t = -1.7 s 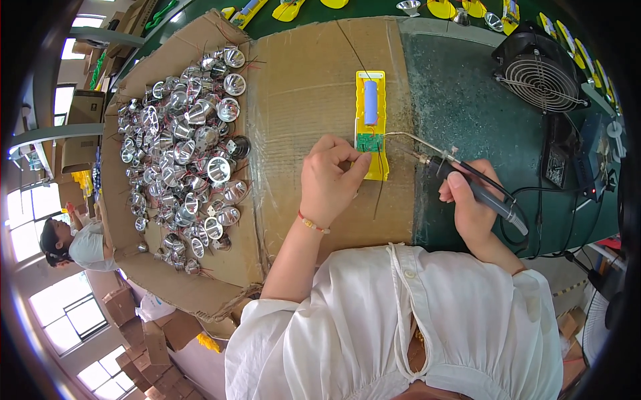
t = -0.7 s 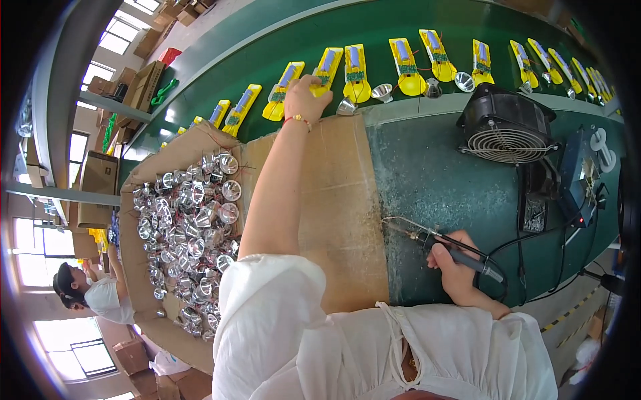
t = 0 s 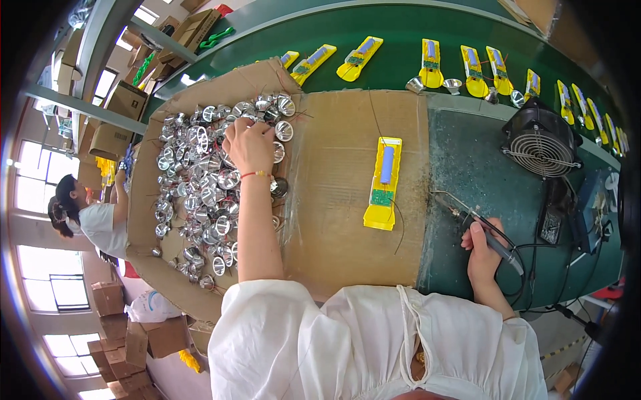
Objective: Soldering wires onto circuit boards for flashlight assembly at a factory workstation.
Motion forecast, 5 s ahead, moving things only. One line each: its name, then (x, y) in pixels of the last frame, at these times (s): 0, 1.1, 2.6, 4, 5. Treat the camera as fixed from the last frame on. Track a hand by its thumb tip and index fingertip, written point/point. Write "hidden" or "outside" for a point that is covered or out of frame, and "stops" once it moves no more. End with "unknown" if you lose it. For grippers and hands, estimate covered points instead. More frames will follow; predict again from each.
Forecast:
soldering iron with solder feed tube: (491, 238) (459, 243) (453, 236) (460, 236) (483, 237)
yellow flashlight housing with battery: (360, 58) (360, 58) (360, 58) (360, 58) (405, 54)
left hand: (273, 126)/(266, 123) (372, 204)/(368, 206) (376, 201)/(369, 207) (375, 201)/(368, 204) (429, 89)/(415, 85)
right hand: (476, 221)/(476, 222) (442, 231)/(447, 227) (434, 224)/(438, 221) (442, 226)/(447, 220) (466, 223)/(469, 222)

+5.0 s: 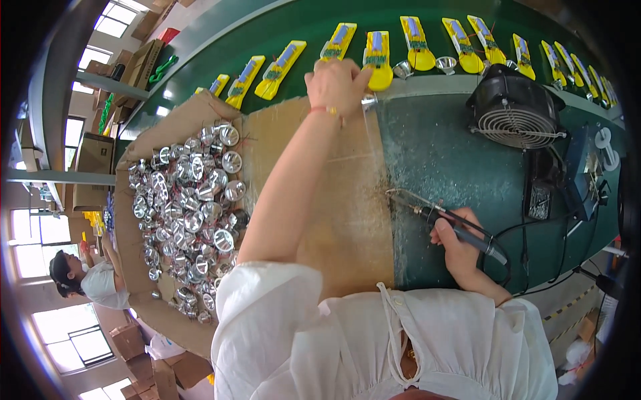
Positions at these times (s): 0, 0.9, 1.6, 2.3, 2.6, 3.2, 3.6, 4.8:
soldering iron with solder feed tube: (461, 231) (461, 231) (450, 252) (433, 251) (441, 251) (445, 250) (432, 246) (470, 245)
yellow flashlight housing with battery: (337, 46) (352, 192) (352, 192) (352, 192) (352, 192) (352, 192) (352, 192) (355, 180)
silver reflector with wires: hidden (246, 245) (264, 240) hidden hidden hidden hidden (352, 240)
left hand: (371, 78)/(356, 77) (251, 243)/(247, 237) (298, 233)/(295, 234) (345, 224)/(340, 226) (343, 222)/(339, 226) (350, 240)/(346, 236) (341, 220)/(335, 223) (346, 195)/(346, 201)
right hand: (438, 219)/(443, 217) (440, 217)/(443, 215) (429, 242)/(435, 236) (406, 241)/(414, 236) (417, 239)/(423, 234) (421, 241)/(426, 235) (406, 237)/(414, 231) (447, 227)/(452, 225)

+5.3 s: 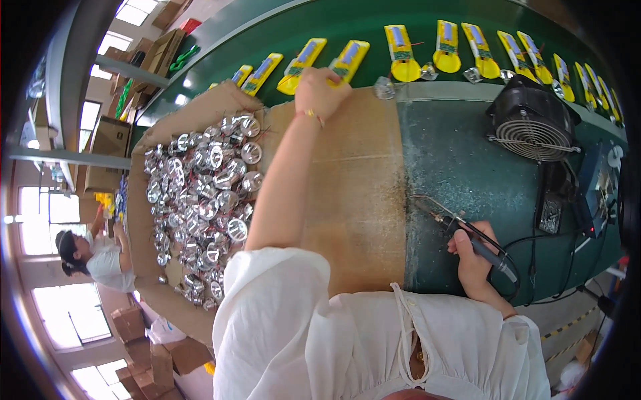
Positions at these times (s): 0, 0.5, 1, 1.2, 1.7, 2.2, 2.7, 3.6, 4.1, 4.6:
soldering iron with solder feed tube: (475, 245) (480, 240) (477, 248) (471, 250) (441, 248) (436, 239) (441, 244) (443, 243) (458, 247) (474, 248)
yellow flashlight housing with battery: (347, 63) (360, 184) stops
silver reflector with wires: hidden hidden hidden (250, 183) (348, 243) (347, 243) (346, 243) (348, 245) (348, 244) (343, 247)
left hand: (348, 89)/(337, 84) (235, 158)/(214, 154) (225, 148)/(216, 149) (246, 158)/(246, 155) (349, 214)/(346, 217) (349, 214)/(346, 217) (350, 212)/(346, 215) (357, 209)/(352, 213) (355, 208)/(349, 213) (337, 203)/(334, 202)
right hand: (457, 229)/(462, 227) (465, 224)/(466, 223) (455, 229)/(459, 227) (449, 233)/(454, 230) (415, 235)/(424, 229) (409, 225)/(416, 223) (415, 232)/(423, 229) (420, 232)/(427, 227) (435, 233)/(440, 228) (451, 231)/(456, 228)

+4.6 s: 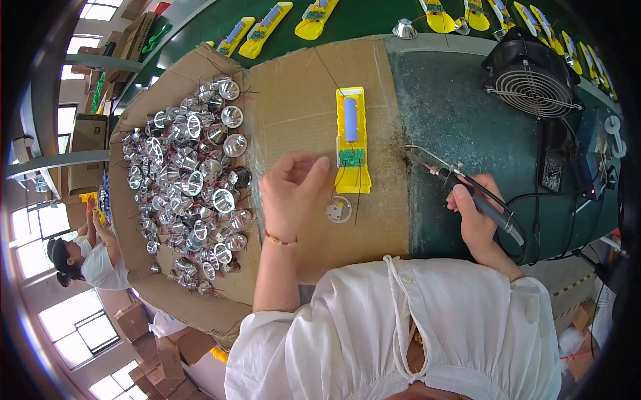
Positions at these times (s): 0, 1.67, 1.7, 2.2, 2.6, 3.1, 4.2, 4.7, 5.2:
soldering iron with solder feed tube: (480, 203) (440, 200) (440, 200) (451, 203) (472, 204) (478, 198) (488, 191) (485, 206) (448, 211)
yellow flashlight housing with battery: (352, 140) (352, 140) (352, 140) (352, 140) (352, 140) (346, 138) (401, 9) stops
yellow flashlight housing with battery: (317, 18) (317, 18) (317, 18) (317, 18) (317, 18) (317, 18) (345, 113) (349, 158) (349, 158)
silver reflector with wires: (339, 209) (342, 208) (342, 209) (343, 206) (342, 207) (339, 206) (410, 31) stops
left hand: (328, 161)/(324, 161) (347, 171)/(344, 173) (347, 172)/(345, 173) (349, 171)/(345, 171) (348, 171)/(343, 172) (338, 168)/(334, 166) (365, 161)/(336, 142) (236, 93)/(236, 93) (336, 192)/(335, 188)
right hand: (455, 185)/(459, 181) (413, 189)/(421, 183) (413, 190)/(420, 184) (421, 193)/(430, 184) (448, 189)/(454, 183) (457, 184)/(461, 181) (467, 174)/(469, 171) (463, 187)/(467, 184) (422, 202)/(429, 191)

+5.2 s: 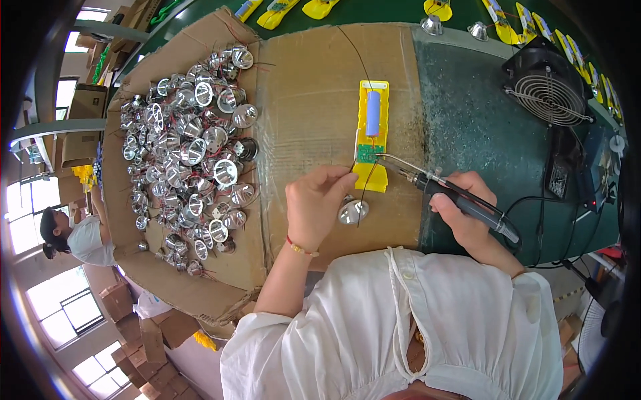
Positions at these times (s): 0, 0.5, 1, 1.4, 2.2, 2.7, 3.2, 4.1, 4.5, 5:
soldering iron with solder feed tube: (463, 203) (455, 200) (465, 196) (462, 202) (475, 202) (492, 198) (490, 198) (488, 194) (481, 199) (458, 200)
yellow flashlight housing with battery: (372, 135) (372, 135) (372, 135) (372, 135) (372, 135) (381, 131) outside stops
yellow flashlight housing with battery: (322, 7) (322, 7) (322, 7) (322, 7) (322, 7) (322, 7) outside (373, 137) stops
silver reflector with wires: (353, 211) hidden hidden hidden hidden (366, 192) (438, 14) stops
silver reflector with wires: hidden hidden hidden hidden hidden hidden hidden (229, 76) (337, 197) hidden
left hand: (349, 174)/(348, 171) (355, 165)/(350, 169) (356, 163)/(350, 168) (358, 166)/(352, 170) (365, 164)/(358, 168) (351, 169)/(348, 172) (360, 12)/(341, 1) (218, 67)/(223, 68) (333, 165)/(331, 161) (356, 165)/(350, 168)
right hand: (437, 192)/(445, 182) (430, 192)/(438, 183) (438, 185)/(445, 179) (437, 191)/(444, 185) (450, 189)/(455, 181) (469, 182)/(473, 177) (465, 181)/(469, 177) (469, 176)/(472, 174) (455, 185)/(460, 178) (430, 188)/(438, 183)

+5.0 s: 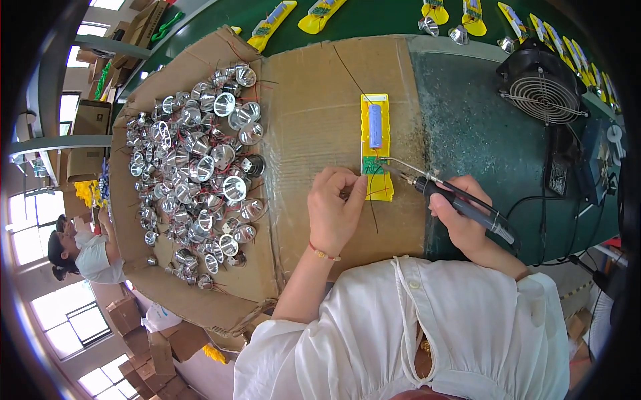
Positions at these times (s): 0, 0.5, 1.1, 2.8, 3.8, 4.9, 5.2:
soldering iron with solder feed tube: (461, 205) (457, 203) hidden (473, 212) (505, 197) (496, 204) (495, 204)
yellow flashlight housing with battery: (376, 147) (376, 147) (376, 147) (376, 147) (373, 137) (388, 132) (388, 132)

